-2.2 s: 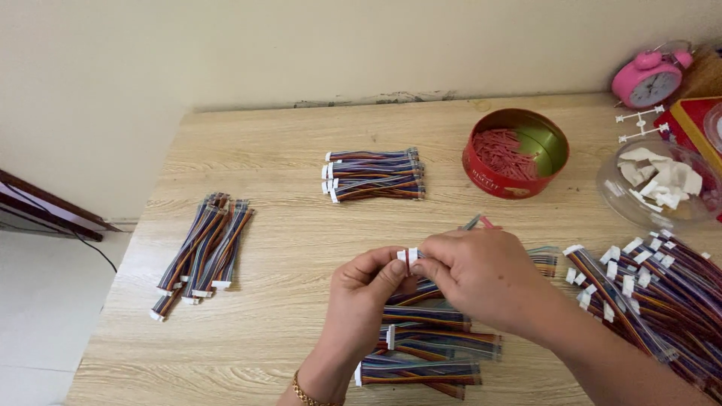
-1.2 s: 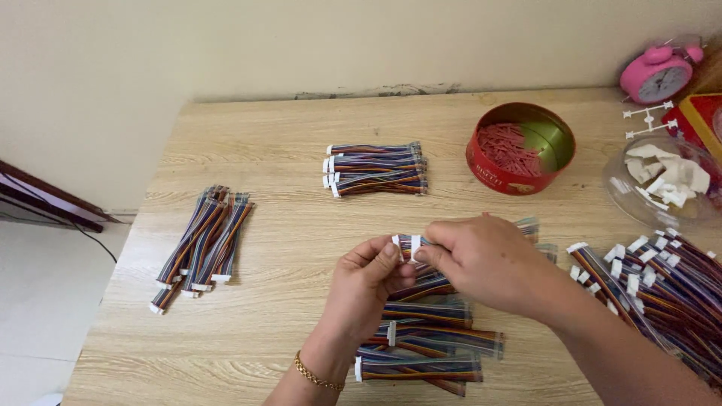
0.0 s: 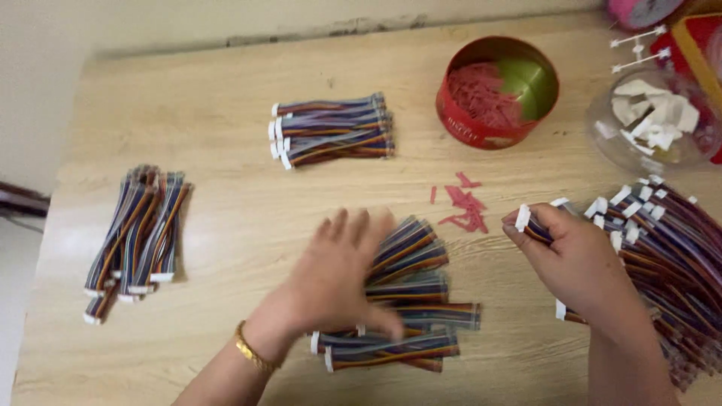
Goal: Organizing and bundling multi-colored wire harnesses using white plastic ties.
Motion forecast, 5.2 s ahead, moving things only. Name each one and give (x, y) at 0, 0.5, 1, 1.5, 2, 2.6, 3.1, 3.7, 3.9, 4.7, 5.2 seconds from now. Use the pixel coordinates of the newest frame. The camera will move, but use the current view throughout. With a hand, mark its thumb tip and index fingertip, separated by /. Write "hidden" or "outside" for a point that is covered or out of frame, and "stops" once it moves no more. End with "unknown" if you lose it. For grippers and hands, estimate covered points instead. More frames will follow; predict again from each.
long multicolored wire harness with white connector: (541, 232) (544, 244) (532, 249) (522, 262) (517, 248) (488, 217) (476, 210) (411, 277) (398, 283) (391, 309) (436, 305)
bunch of multicolored wire harnesses: (400, 304) (380, 279) (215, 232) (198, 235) (207, 245) stops
short multicolored wire harness: (338, 153) (338, 153) (338, 153) (338, 153) (338, 153) (375, 189) (339, 250) (394, 252) (417, 252) (418, 275) (432, 266)
small pink plastic strip: hidden hidden hidden hidden hidden hidden (444, 201) (369, 264) (358, 272) (347, 283) hidden
left hand: (403, 313)/(371, 199) (356, 293)/(366, 268) (211, 241)/(169, 212) (172, 242)/(160, 235) (303, 179)/(292, 151) (318, 194)/(318, 182) (293, 245)/(293, 229) (335, 259)/(341, 245) (332, 263)/(337, 246) (353, 280)/(351, 258) (353, 287)/(357, 262)
right hand: (504, 226)/(517, 226) (514, 249)/(517, 242) (505, 252)/(504, 244) (489, 263)/(494, 257) (493, 254)/(498, 237) (427, 204)/(450, 205) (445, 216)/(452, 203) (379, 285)/(367, 254) (370, 300)/(356, 256) (366, 317)/(347, 273) (385, 323)/(358, 276)

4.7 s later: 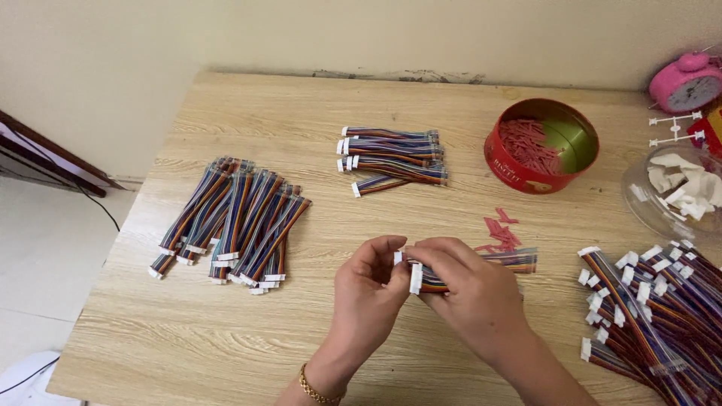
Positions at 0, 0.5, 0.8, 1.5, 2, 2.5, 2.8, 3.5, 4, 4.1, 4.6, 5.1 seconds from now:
long multicolored wire harness with white connector: (442, 283) (482, 286) (487, 294) (479, 289) (481, 286) (484, 286) (482, 285) (480, 281) (452, 268) (471, 270) (493, 276) (506, 271)
short multicolored wire harness: (468, 259) (481, 252) (490, 258) (476, 253) (475, 253) (479, 251) (477, 251) (475, 251) (461, 234) (461, 235) (459, 241) (423, 269)
left hand: (405, 261)/(405, 243) (406, 265)/(411, 247) (412, 269)/(406, 238) (410, 263)/(393, 234) (412, 262)/(399, 237) (413, 269)/(404, 238) (416, 264)/(411, 241) (415, 269)/(419, 247) (396, 254)/(402, 240) (399, 251)/(406, 240) (409, 267)/(416, 254) (380, 276)/(384, 263)
right hand: (417, 291)/(410, 246) (431, 299)/(418, 252) (436, 305)/(420, 257) (427, 300)/(414, 256) (430, 295)/(420, 254) (431, 297)/(417, 254) (431, 297)/(419, 254) (427, 294)/(416, 253) (423, 287)/(430, 239) (428, 275)/(438, 254) (428, 271)/(441, 269) (445, 272)/(453, 256)

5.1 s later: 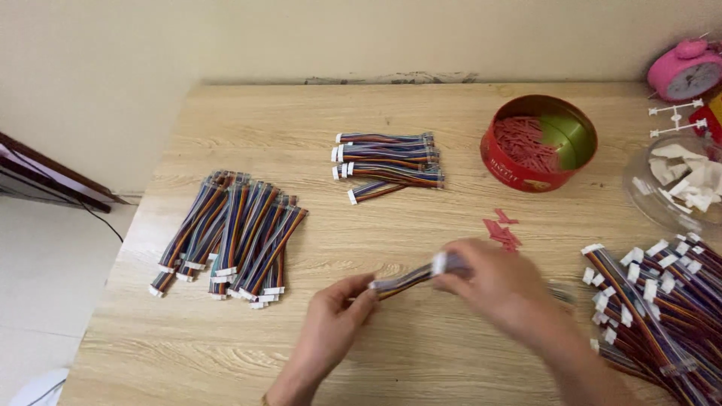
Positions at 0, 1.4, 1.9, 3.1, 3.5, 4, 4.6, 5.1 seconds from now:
long multicolored wire harness with white connector: (496, 276) (547, 204) (499, 261) (530, 253) (549, 257) (566, 262) (449, 275) (443, 281)
short multicolored wire harness: (381, 188) (382, 186) (419, 228) (438, 230) (448, 240) (459, 244) (457, 244) (467, 260)
small pink plastic strip: hidden hidden (458, 239) hidden hidden hidden (412, 261) (411, 265)
left hand: (371, 288)/(376, 274) (357, 182)/(347, 170) (349, 209)/(345, 183) (370, 241)/(383, 233) (376, 252)/(391, 238) (390, 255)/(392, 235) (388, 253)/(384, 234) (397, 266)/(389, 242)
right hand: (436, 280)/(444, 264) (522, 210)/(531, 196) (463, 259)/(453, 224) (498, 228)/(498, 209) (516, 224)/(510, 220) (533, 230)/(529, 226) (416, 274)/(410, 243) (420, 295)/(410, 250)

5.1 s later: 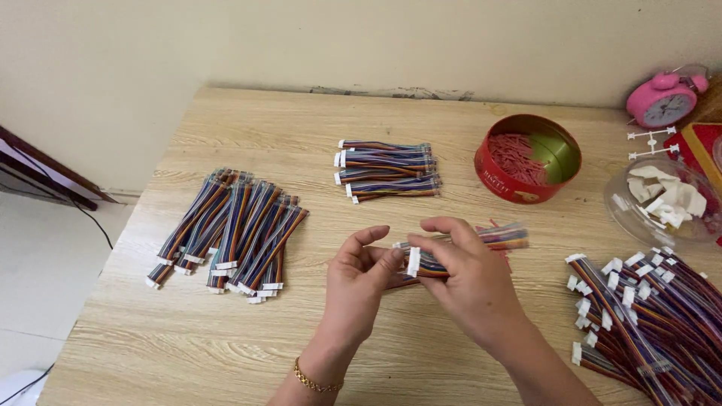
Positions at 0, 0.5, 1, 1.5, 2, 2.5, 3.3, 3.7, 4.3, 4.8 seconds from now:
long multicolored wire harness with white connector: (440, 266) (437, 269) (443, 267) (476, 276) (470, 278) (446, 282) (466, 279) (444, 277) (454, 270) (451, 266)
left hand: (397, 252)/(390, 231) (405, 257)/(397, 228) (394, 249)/(391, 228) (404, 259)/(405, 236) (409, 258)/(405, 233) (411, 261)/(403, 232) (409, 256)/(403, 234) (408, 258)/(404, 235) (406, 256)/(402, 235) (403, 251)/(410, 243)
right hand: (417, 279)/(410, 237) (416, 280)/(412, 243) (423, 281)/(409, 242) (429, 283)/(413, 245) (424, 280)/(415, 248) (423, 284)/(413, 248) (419, 284)/(414, 252) (415, 280)/(413, 249) (422, 285)/(417, 251) (422, 279)/(418, 241)

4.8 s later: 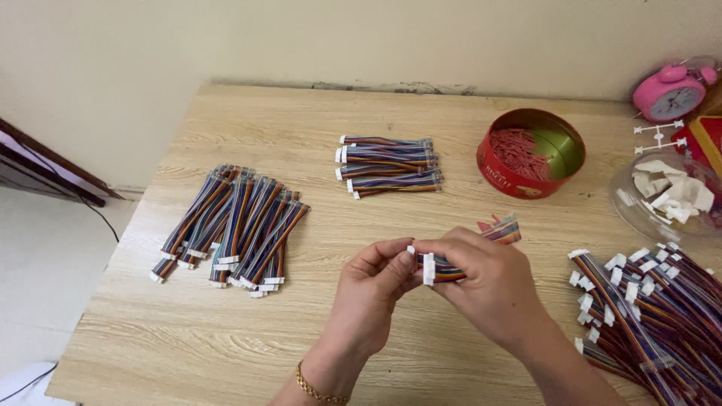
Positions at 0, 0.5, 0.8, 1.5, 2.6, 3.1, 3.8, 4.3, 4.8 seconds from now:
long multicolored wire harness with white connector: (453, 270) (484, 278) (485, 296) (476, 286) (498, 278) (487, 275) (495, 273) (538, 251) (548, 235)
short multicolored wire harness: (468, 241) (478, 244) (484, 258) (471, 255) (459, 236) (449, 237) (451, 242) (412, 249) (412, 249)
left hand: (404, 254)/(412, 246) (411, 273)/(413, 251) (414, 289)/(420, 265) (413, 280)/(417, 261) (415, 275)/(428, 258) (405, 276)/(416, 258) (411, 278)/(423, 258) (360, 220)/(352, 208) (360, 184)/(350, 176)
right hand: (424, 283)/(419, 245) (430, 293)/(421, 255) (436, 304)/(420, 270) (423, 295)/(414, 265) (432, 277)/(447, 272) (425, 275)/(436, 276) (430, 280)/(438, 274) (504, 253)/(523, 247) (496, 213)/(513, 211)

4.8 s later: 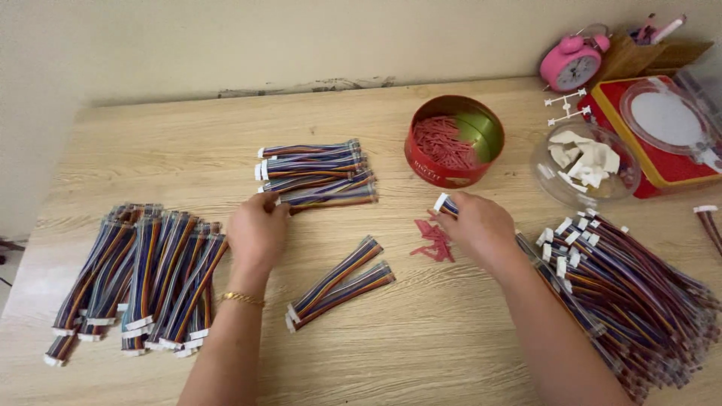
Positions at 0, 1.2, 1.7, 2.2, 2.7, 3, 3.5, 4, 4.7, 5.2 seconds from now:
long multicolored wire harness with white connector: (485, 229) (481, 225) (439, 247) (379, 302) (371, 298) (366, 298) (355, 315) (358, 310) (375, 313) (376, 310)
short multicolored wire harness: (327, 200) (326, 303) (345, 303) (349, 297) (355, 291) (355, 295) (353, 318) (351, 321) (369, 308) (366, 310)
small pink plastic strip: hidden hidden hidden hidden (330, 287) (328, 294) (316, 306) (322, 305) (329, 305) (329, 306)
left hand: (286, 205)/(274, 197) (270, 298)/(274, 278) (280, 296)/(283, 278) (294, 293)/(297, 278) (302, 292)/(304, 277) (309, 293)/(310, 278) (319, 302)/(306, 277) (317, 303)/(305, 280) (321, 300)/(332, 293) (322, 303)/(335, 291)
right hand: (432, 214)/(450, 208) (444, 220)/(453, 217) (413, 249)/(403, 235) (342, 298)/(337, 293) (332, 300)/(329, 274) (331, 306)/(325, 272) (339, 323)/(311, 292) (331, 332)/(321, 290) (354, 330)/(328, 294) (351, 324)/(325, 296)

